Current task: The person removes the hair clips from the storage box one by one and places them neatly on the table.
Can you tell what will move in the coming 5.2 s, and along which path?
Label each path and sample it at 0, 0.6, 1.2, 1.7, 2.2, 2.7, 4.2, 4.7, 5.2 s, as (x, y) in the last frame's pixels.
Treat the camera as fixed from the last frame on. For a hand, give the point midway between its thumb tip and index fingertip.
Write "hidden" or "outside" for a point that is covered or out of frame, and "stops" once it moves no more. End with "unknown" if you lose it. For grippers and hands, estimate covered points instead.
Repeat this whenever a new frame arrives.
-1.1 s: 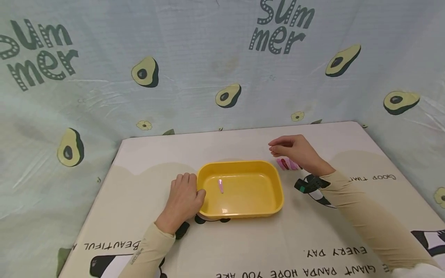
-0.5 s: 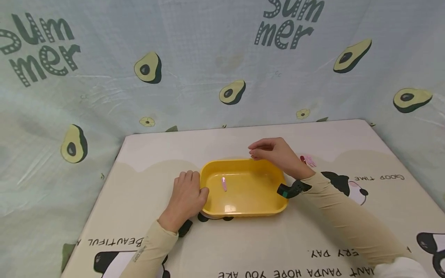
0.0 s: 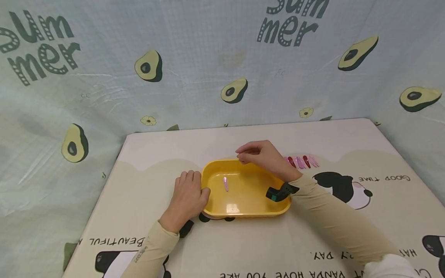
right hand: (235, 155) (222, 162) (216, 168) (216, 171) (218, 172) (219, 178) (220, 186) stops

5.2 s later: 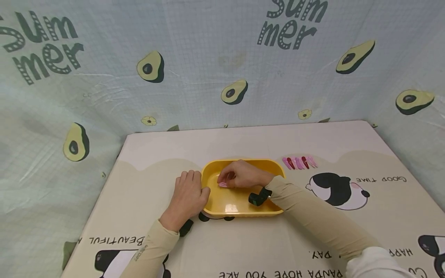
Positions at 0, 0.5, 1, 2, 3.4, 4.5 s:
pink hair clip: (223, 185) (225, 181) (228, 178) (259, 162) (315, 154) hidden
right hand: (219, 184) (221, 178) (223, 175) (253, 159) (311, 149) unknown

